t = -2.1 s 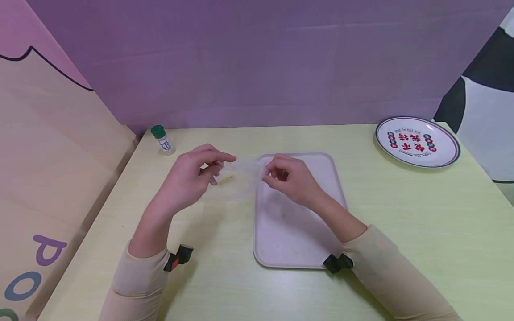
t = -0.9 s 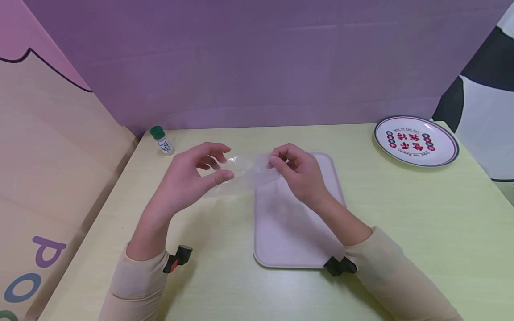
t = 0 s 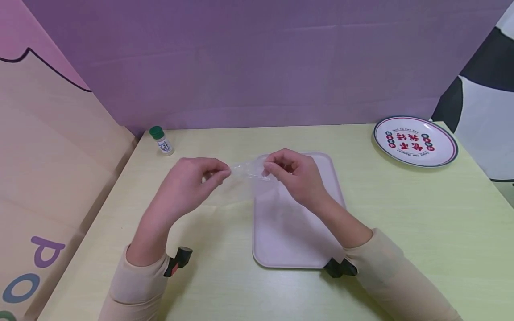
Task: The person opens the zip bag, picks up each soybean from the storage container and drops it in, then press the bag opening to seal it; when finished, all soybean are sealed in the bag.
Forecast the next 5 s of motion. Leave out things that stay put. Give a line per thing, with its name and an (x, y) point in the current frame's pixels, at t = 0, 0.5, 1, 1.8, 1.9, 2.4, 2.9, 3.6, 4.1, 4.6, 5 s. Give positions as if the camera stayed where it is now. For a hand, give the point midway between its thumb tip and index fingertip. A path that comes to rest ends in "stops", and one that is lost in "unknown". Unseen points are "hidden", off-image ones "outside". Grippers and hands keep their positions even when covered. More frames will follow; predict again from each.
clear zip bag with soybeans: (239, 185) (243, 190) (246, 194) (246, 196) (245, 196) (247, 197) stops
left hand: (240, 175) (255, 180) (258, 180) stops
right hand: (276, 166) (271, 174) (266, 179) stops

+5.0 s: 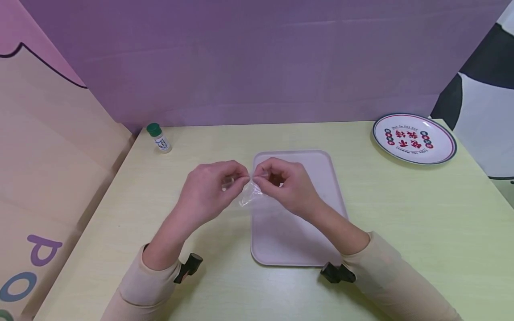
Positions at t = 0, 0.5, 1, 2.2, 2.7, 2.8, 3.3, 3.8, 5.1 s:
left hand: (257, 179) (255, 177) (257, 177) (256, 178) (256, 179) (255, 179) (255, 179) (252, 179) (247, 176)

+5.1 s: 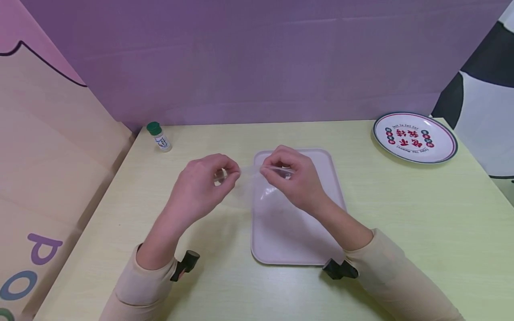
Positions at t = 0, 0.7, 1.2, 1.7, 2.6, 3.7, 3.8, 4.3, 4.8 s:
left hand: (247, 175) (249, 174) (251, 176) (255, 177) (246, 171) (243, 168) (243, 167) (241, 166) (239, 162)
right hand: (273, 172) (272, 173) (270, 175) (268, 177) (274, 170) (277, 167) (277, 167) stops

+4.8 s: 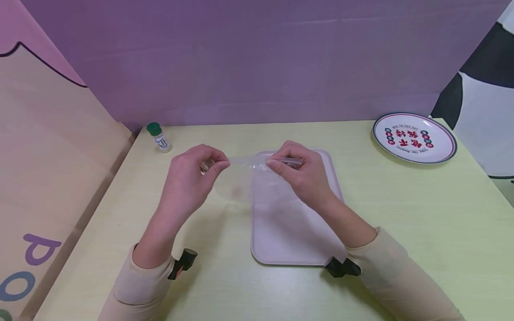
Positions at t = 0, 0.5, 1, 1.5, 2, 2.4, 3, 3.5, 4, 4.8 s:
clear zip bag with soybeans: (252, 182) (253, 181) (253, 180) (253, 179) (253, 179) (253, 179) (247, 172) (249, 166) (262, 163) (243, 172)
left hand: (238, 164) (237, 162) (232, 161) (228, 160) (225, 158) (224, 158) (212, 148) (214, 137) (244, 157) (227, 154)
right hand: (279, 164) (279, 163) (279, 163) (280, 162) (281, 162) (281, 161) (280, 155) (283, 153) (291, 144) (289, 145)

